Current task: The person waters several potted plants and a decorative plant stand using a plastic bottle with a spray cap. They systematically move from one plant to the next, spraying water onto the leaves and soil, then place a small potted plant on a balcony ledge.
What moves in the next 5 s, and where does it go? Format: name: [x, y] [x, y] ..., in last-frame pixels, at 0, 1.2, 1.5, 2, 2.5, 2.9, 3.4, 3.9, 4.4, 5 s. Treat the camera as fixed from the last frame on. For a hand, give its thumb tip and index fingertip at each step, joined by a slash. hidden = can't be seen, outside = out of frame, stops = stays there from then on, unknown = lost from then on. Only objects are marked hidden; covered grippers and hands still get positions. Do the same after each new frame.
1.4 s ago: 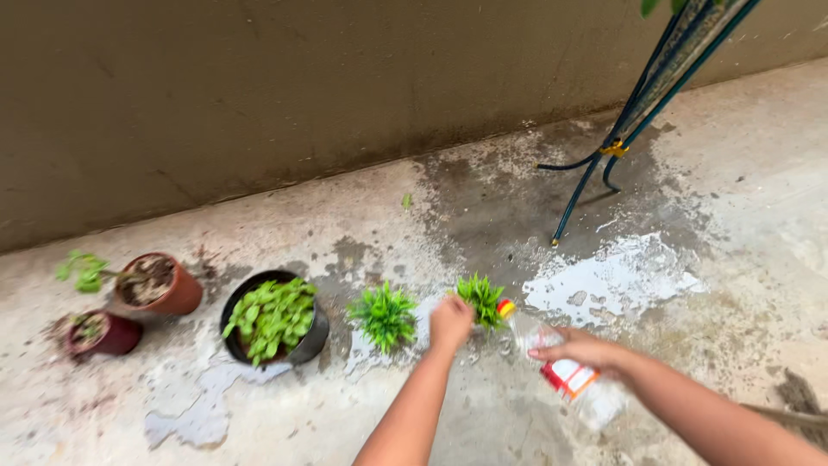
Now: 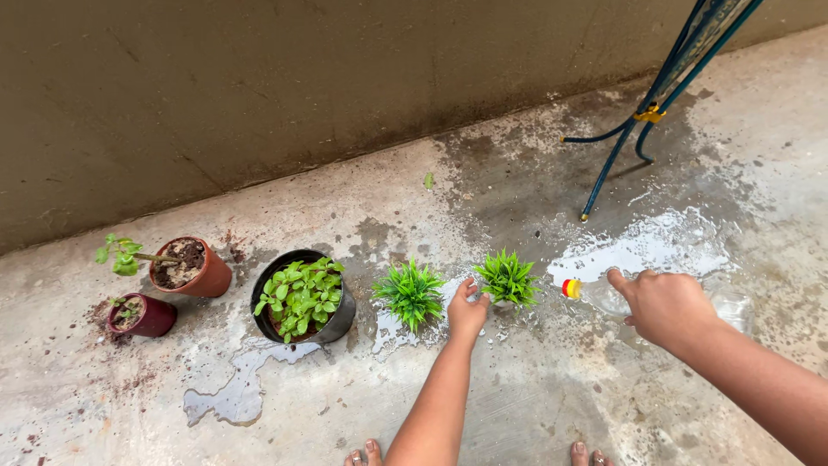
clear plastic bottle with red-orange label: [653, 302] [659, 310] [702, 279] [717, 328] [700, 308] [713, 268] [706, 259] [700, 260] [694, 270] [694, 270]
small spiky light-green plant in white pot: [506, 281] [501, 298] [443, 277] [460, 276] [462, 275] [431, 255] [443, 251] [443, 291] [460, 280] [455, 243]
left hand: [487, 296]/[471, 279] [508, 311]/[492, 286] [455, 281]/[440, 267] [481, 281]/[446, 255] [483, 288]/[438, 267] [464, 274]/[432, 261] [467, 263]/[427, 244] [460, 271]/[428, 245] [481, 278]/[464, 255] [491, 270]/[433, 239]
right hand: [625, 324]/[614, 271] [639, 342]/[642, 285] [673, 315]/[628, 238] [703, 327]/[617, 263] [696, 309]/[610, 260] [704, 270]/[619, 228] [689, 258]/[611, 218] [684, 260]/[607, 222] [679, 276]/[600, 240] [680, 277]/[604, 237]

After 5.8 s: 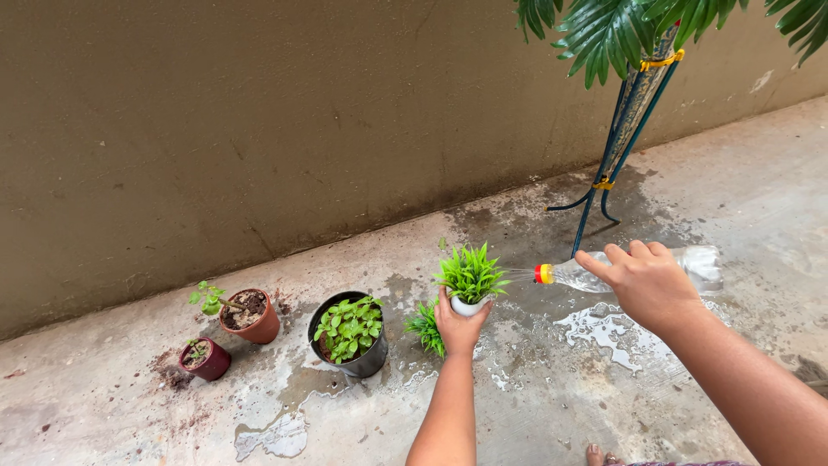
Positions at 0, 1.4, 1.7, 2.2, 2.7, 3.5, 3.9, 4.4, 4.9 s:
clear plastic bottle with red-orange label: [629, 269] [493, 272] [484, 271] [556, 239] [638, 205] [625, 212] [620, 215] [621, 220] [620, 227]
small spiky light-green plant in white pot: [470, 280] [424, 222] [405, 209] [471, 214] [489, 245] [491, 258] [504, 274] [501, 280] [497, 269]
left hand: [490, 305]/[440, 285] [460, 227]/[444, 229] [447, 213]/[429, 218] [497, 235]/[474, 228] [508, 265]/[485, 247] [503, 280]/[484, 257] [507, 296]/[493, 266] [505, 302]/[496, 273] [509, 293]/[495, 267]
right hand: [625, 272]/[579, 252] [502, 251]/[482, 230] [495, 288]/[472, 239] [526, 238]/[555, 217] [622, 200]/[645, 183] [602, 208]/[651, 187] [593, 217]/[654, 191] [591, 220]/[656, 196] [599, 229]/[655, 200]

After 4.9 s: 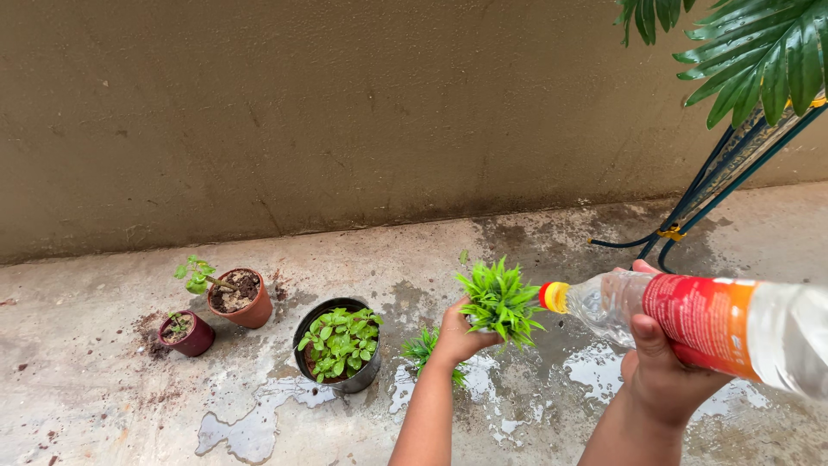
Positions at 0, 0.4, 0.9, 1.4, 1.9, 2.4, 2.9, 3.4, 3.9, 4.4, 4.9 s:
clear plastic bottle with red-orange label: [686, 320] [693, 329] [689, 324] [707, 329] [700, 326] [703, 327] [698, 328] [690, 329] [684, 324] stops
small spiky light-green plant in white pot: [499, 303] [504, 304] [481, 292] [494, 320] [494, 325] [496, 311] [507, 321] [494, 309] [498, 314] [503, 330] [500, 330]
left hand: [507, 336]/[497, 299] [511, 338]/[501, 301] [493, 327]/[488, 299] [482, 345]/[473, 301] [492, 346]/[493, 299] [491, 342]/[490, 306] [498, 352]/[501, 310] [495, 342]/[492, 307] [496, 346]/[496, 310] [488, 357]/[496, 322] [492, 354]/[499, 316]
right hand: [652, 316]/[754, 290] [657, 321]/[755, 300] [646, 318]/[745, 298] [673, 324]/[761, 303] [657, 314]/[759, 300] [669, 321]/[753, 295] [661, 326]/[733, 293] [642, 325]/[722, 290] [638, 325]/[693, 287] [636, 316]/[720, 289] [648, 320]/[712, 291]

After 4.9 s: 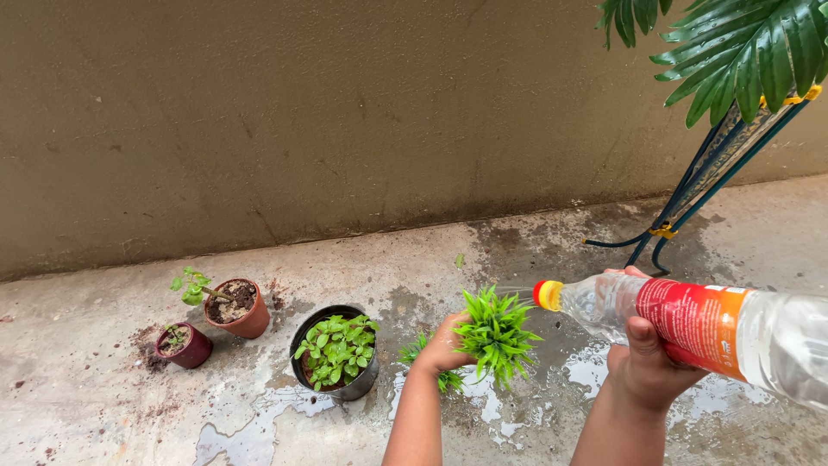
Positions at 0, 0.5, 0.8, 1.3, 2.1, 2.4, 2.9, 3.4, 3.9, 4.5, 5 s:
clear plastic bottle with red-orange label: [679, 322] [687, 329] [682, 325] [687, 320] [676, 319] [679, 300] [694, 315] [672, 302] [595, 286] [516, 311] [538, 323]
small spiky light-green plant in white pot: [495, 333] [491, 317] [495, 323] [476, 296] [493, 308] [506, 311] [540, 335] [547, 337] [538, 350] stops
left hand: [488, 357]/[495, 318] [491, 347]/[490, 310] [494, 351]/[494, 314] [490, 335]/[484, 307] [498, 350]/[497, 318] [513, 347]/[506, 315] [539, 369]/[520, 336] [554, 383]/[527, 342] [467, 350]/[461, 331] [418, 350]/[407, 347] [414, 366]/[400, 353]
right hand: [641, 320]/[704, 290] [646, 330]/[682, 299] [643, 325]/[683, 292] [654, 315]/[715, 288] [635, 307]/[704, 284] [684, 286]/[677, 276] [712, 296]/[695, 291] [690, 285]/[672, 283] [576, 277]/[594, 266] [483, 313]/[509, 292] [509, 316]/[545, 297]

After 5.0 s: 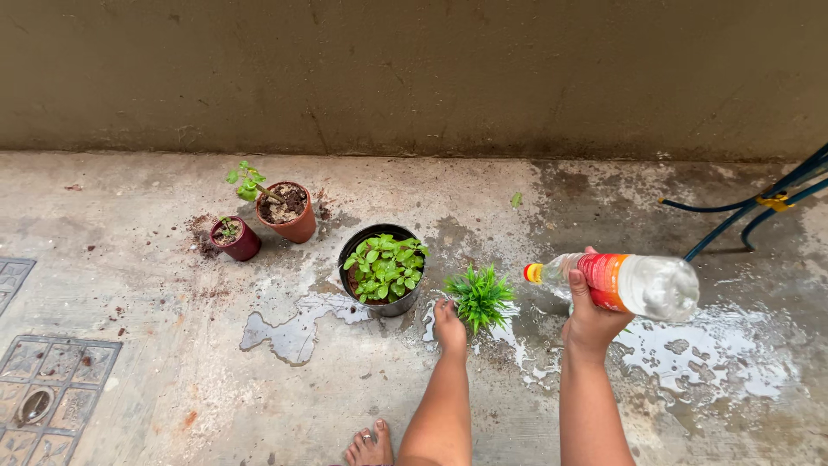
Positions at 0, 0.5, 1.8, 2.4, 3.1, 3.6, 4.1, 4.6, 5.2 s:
clear plastic bottle with red-orange label: [608, 282] [615, 276] [758, 319] [745, 323] [759, 323] [765, 324] [789, 317] [748, 312] [744, 312]
small spiky blue-green potted plant: [480, 296] [481, 301] [521, 265] [528, 258] [525, 252] [529, 258] [530, 265] [530, 251] [555, 270]
left hand: [453, 306]/[440, 291] [484, 331]/[458, 299] [517, 289]/[505, 269] [528, 287]/[512, 268] [529, 286]/[512, 264] [528, 292]/[512, 272] [522, 290]/[514, 272] [530, 288]/[517, 264] [533, 289]/[527, 274]
right hand: [576, 270]/[621, 255] [584, 267]/[626, 251] [712, 313]/[787, 287] [691, 320]/[763, 288] [706, 316]/[761, 286] [713, 321]/[777, 291] [750, 307]/[825, 289] [704, 306]/[761, 276] [703, 304]/[761, 280]

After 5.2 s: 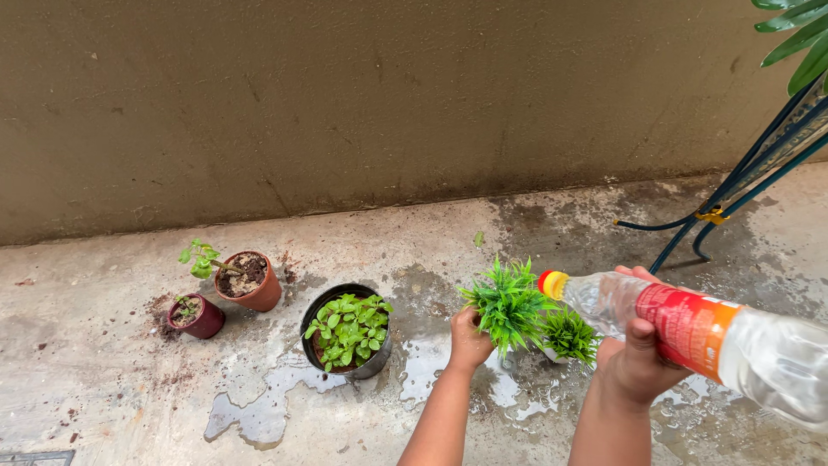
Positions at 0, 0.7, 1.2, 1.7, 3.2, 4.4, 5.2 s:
clear plastic bottle with red-orange label: [681, 326] [660, 323] [669, 325] [694, 324] [693, 322] [650, 319] [644, 321]
small spiky blue-green potted plant: [507, 307] [485, 282] [488, 293] [502, 318] [486, 292] [508, 306] [497, 297]
left hand: [504, 321]/[496, 308] [504, 314]/[485, 294] [500, 325]/[489, 302] [495, 323]/[493, 304] [502, 329]/[488, 306] [507, 325]/[485, 321] [500, 321]/[486, 304]
right hand: [642, 324]/[691, 294] [620, 329]/[664, 293] [630, 323]/[680, 295] [654, 314]/[709, 295] [658, 317]/[708, 290] [619, 322]/[653, 290] [607, 324]/[642, 292]

